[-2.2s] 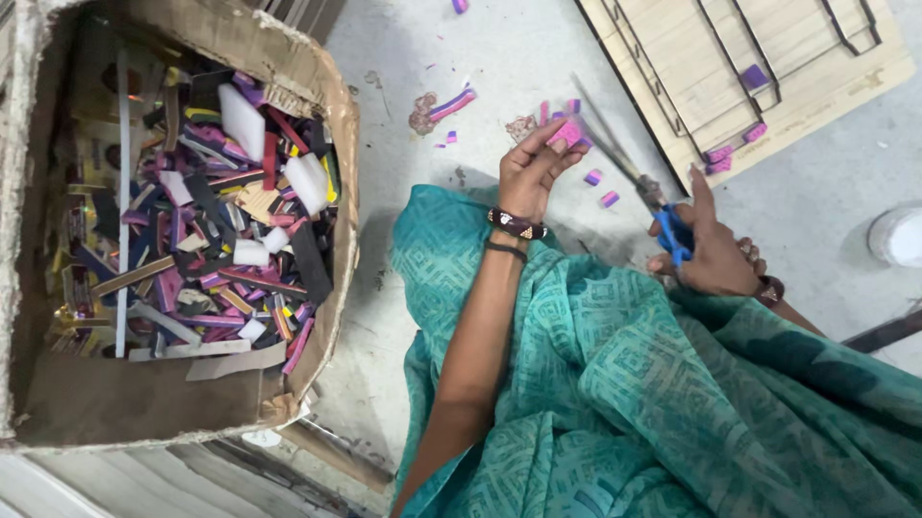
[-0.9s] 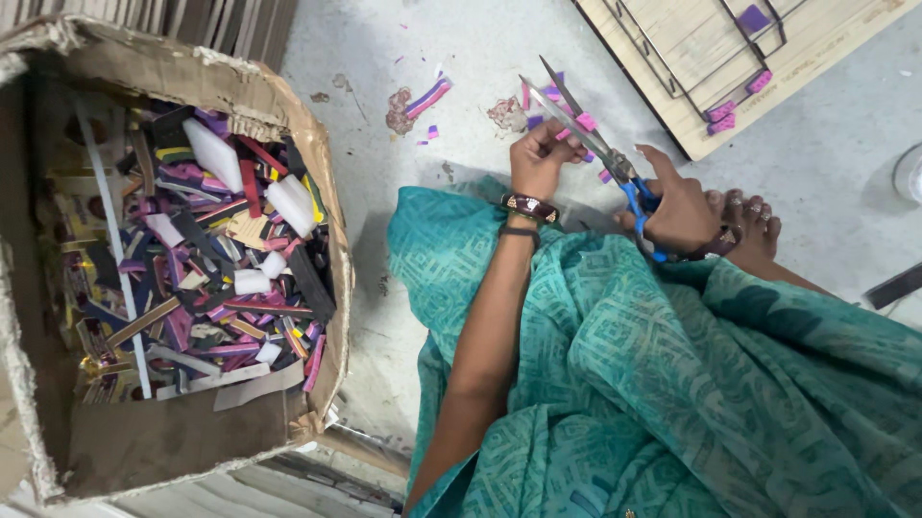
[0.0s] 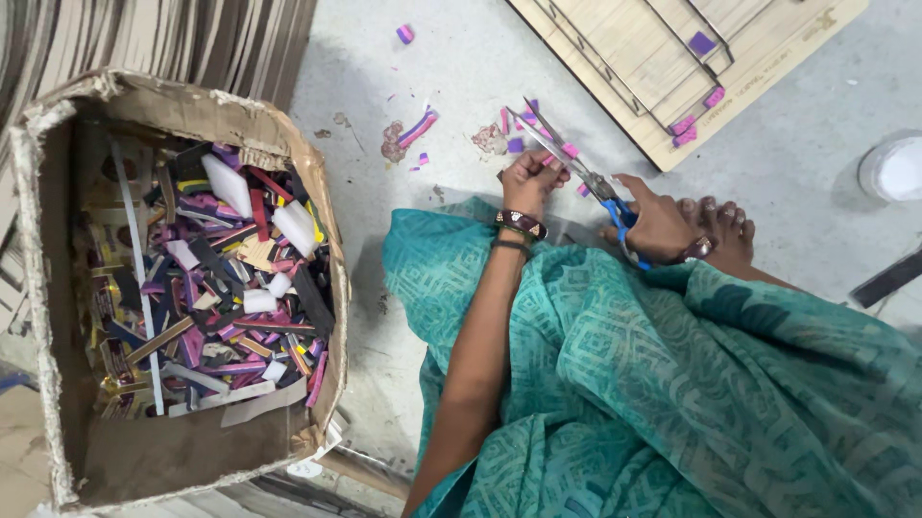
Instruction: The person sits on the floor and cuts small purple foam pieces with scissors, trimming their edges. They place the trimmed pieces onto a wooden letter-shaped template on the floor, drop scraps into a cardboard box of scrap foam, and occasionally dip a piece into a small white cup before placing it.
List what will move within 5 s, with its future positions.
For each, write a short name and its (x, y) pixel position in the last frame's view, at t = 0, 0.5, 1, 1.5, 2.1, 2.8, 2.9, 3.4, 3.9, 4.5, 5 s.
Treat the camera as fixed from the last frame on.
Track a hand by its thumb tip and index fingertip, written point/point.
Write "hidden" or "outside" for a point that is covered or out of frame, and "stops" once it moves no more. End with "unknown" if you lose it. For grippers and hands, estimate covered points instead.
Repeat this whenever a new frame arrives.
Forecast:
blue-handled scissors: (594, 183) (608, 168) (600, 182) (602, 181) (595, 200) (583, 193) (582, 195) (571, 191) (570, 197) (750, 185) (771, 215)
small pink foam piece: (562, 154) (540, 143) (555, 140) (568, 144) (559, 156) (550, 155) (549, 156) (545, 156) (525, 156) hidden hidden
left hand: (561, 156)/(558, 150) (536, 148)/(538, 129) (545, 146)/(543, 130) (555, 153)/(555, 139) (552, 161)/(556, 117) (536, 161)/(540, 128) (536, 160)/(538, 128) (531, 155)/(543, 136) (507, 149)/(522, 128) outside outside
right hand: (604, 237)/(618, 175) (612, 221)/(638, 164) (604, 248)/(634, 165) (599, 242)/(629, 163) (609, 248)/(601, 191) (594, 250)/(591, 203) (594, 250)/(589, 204) (576, 240)/(581, 198) (581, 242)/(589, 196) (718, 251)/(810, 187) (737, 264)/(824, 229)

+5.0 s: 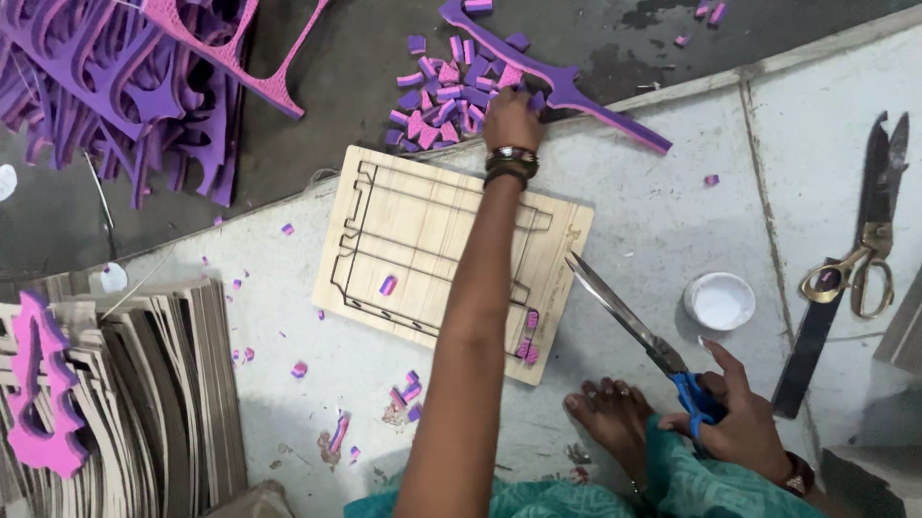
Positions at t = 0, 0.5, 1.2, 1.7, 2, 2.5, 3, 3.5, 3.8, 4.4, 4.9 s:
blue-handled scissors: (661, 354) (612, 368) (508, 379) (486, 340) (503, 360) (508, 371) (511, 363) (495, 387) (494, 395) (504, 387) (493, 402)
small purple foam piece: hidden (510, 321) (453, 356) (422, 345) (420, 347) (457, 346) (465, 338) (456, 357) (472, 363) (459, 370) (455, 383)
left hand: (534, 104)/(532, 89) (500, 329)/(499, 303) (452, 371)/(446, 356) (427, 357)/(413, 340) (428, 359)/(408, 344) (464, 360)/(440, 346) (473, 353)/(449, 336) (449, 375)/(445, 334) (460, 379)/(467, 337) (433, 374)/(443, 339) (427, 387)/(445, 355)
right hand: (657, 419)/(715, 342) (627, 459)/(651, 339) (551, 444)/(525, 346) (517, 381)/(503, 318) (542, 424)/(517, 329) (542, 441)/(524, 337) (539, 423)/(522, 341) (532, 439)/(513, 372) (529, 458)/(507, 374) (539, 439)/(527, 386) (511, 447)/(505, 389)

